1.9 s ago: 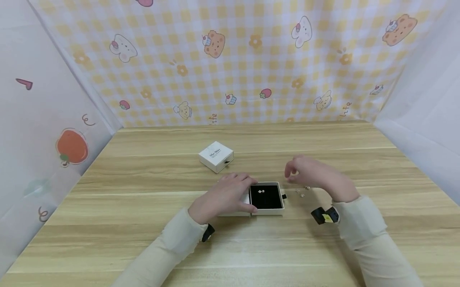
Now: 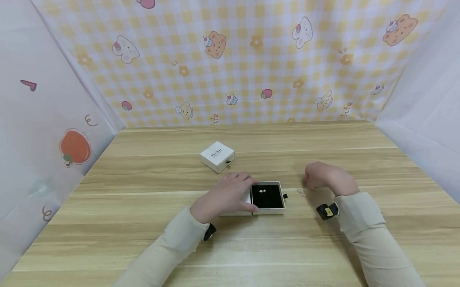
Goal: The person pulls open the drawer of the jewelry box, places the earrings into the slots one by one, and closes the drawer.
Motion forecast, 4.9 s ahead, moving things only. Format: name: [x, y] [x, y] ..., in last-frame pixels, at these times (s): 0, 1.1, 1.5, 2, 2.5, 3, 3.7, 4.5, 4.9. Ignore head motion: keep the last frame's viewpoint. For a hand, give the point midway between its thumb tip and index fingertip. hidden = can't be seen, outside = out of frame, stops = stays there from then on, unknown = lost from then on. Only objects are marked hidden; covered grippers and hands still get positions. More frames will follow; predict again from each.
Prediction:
small stud earring: hidden [277, 172] [264, 180] [259, 179] [259, 176] [259, 174] [260, 176] stops
left hand: [257, 197] [258, 182] [258, 183] [254, 184] [253, 181] stops
right hand: [309, 186] [280, 175] [265, 179] [259, 180] [261, 177] [261, 176] [260, 178] [263, 178] [265, 180]

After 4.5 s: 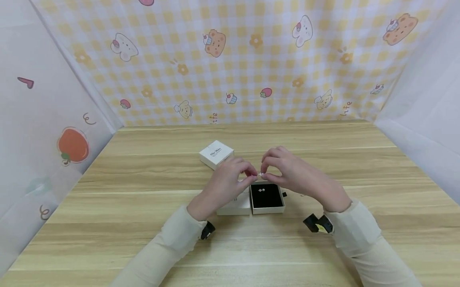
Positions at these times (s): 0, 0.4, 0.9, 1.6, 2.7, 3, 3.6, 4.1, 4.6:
small stud earring: [260, 175] [263, 176] [265, 180] [264, 191] [261, 197] stops
left hand: [254, 178] [255, 179] [259, 191] [258, 195] stops
right hand: [262, 178] [265, 179] [266, 182] [265, 193] [263, 201] stops

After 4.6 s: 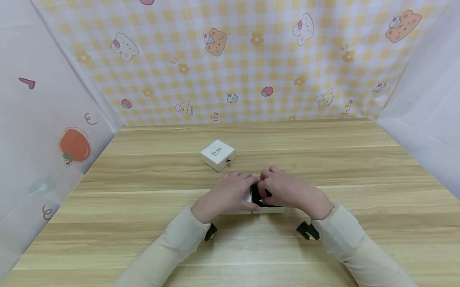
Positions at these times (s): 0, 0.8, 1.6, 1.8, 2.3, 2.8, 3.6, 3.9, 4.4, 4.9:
right hand: [264, 203] [264, 201] [264, 199] [266, 194] [268, 186] [269, 191] [270, 197] stops

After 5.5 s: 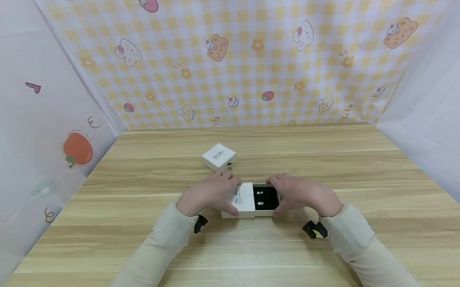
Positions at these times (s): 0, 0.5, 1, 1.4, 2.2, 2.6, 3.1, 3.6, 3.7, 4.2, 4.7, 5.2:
white jewelry box with sliding drawer: [252, 200] [251, 200] [250, 200] [249, 200] [244, 200] stops
right hand: [268, 200] [264, 199] [263, 199] [261, 199] [253, 200] [252, 200] [253, 199] [261, 200] [262, 201] stops

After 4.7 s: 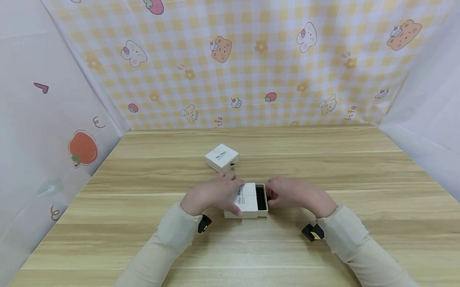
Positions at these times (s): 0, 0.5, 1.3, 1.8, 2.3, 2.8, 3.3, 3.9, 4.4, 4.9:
left hand: [241, 200] [241, 200] [241, 200] [241, 200] [241, 200] [242, 200] [243, 200] [247, 203] [249, 203] [248, 207]
right hand: [269, 203] [266, 204] [256, 204] [256, 204] [256, 204] [256, 194] [254, 189] [255, 193] [258, 195] [259, 196]

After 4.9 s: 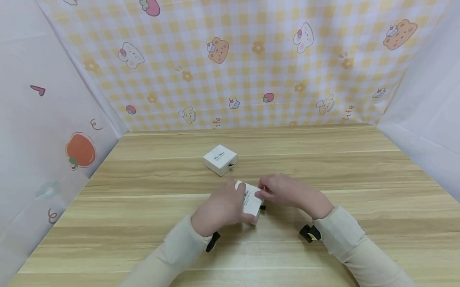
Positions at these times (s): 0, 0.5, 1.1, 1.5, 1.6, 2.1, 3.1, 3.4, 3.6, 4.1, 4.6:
white jewelry box with sliding drawer: [246, 202] [246, 201] [254, 199] [257, 196] [257, 195] [261, 189] [267, 179] [269, 176] [270, 173] [272, 169] [273, 166]
left hand: [246, 208] [247, 208] [251, 208] [256, 206] [255, 205] [255, 196] [259, 184] [261, 181] [262, 179] [265, 173] [265, 170]
right hand: [257, 196] [255, 193] [259, 190] [264, 192] [264, 192] [271, 194] [276, 183] [277, 178] [278, 177] [280, 171] [281, 167]

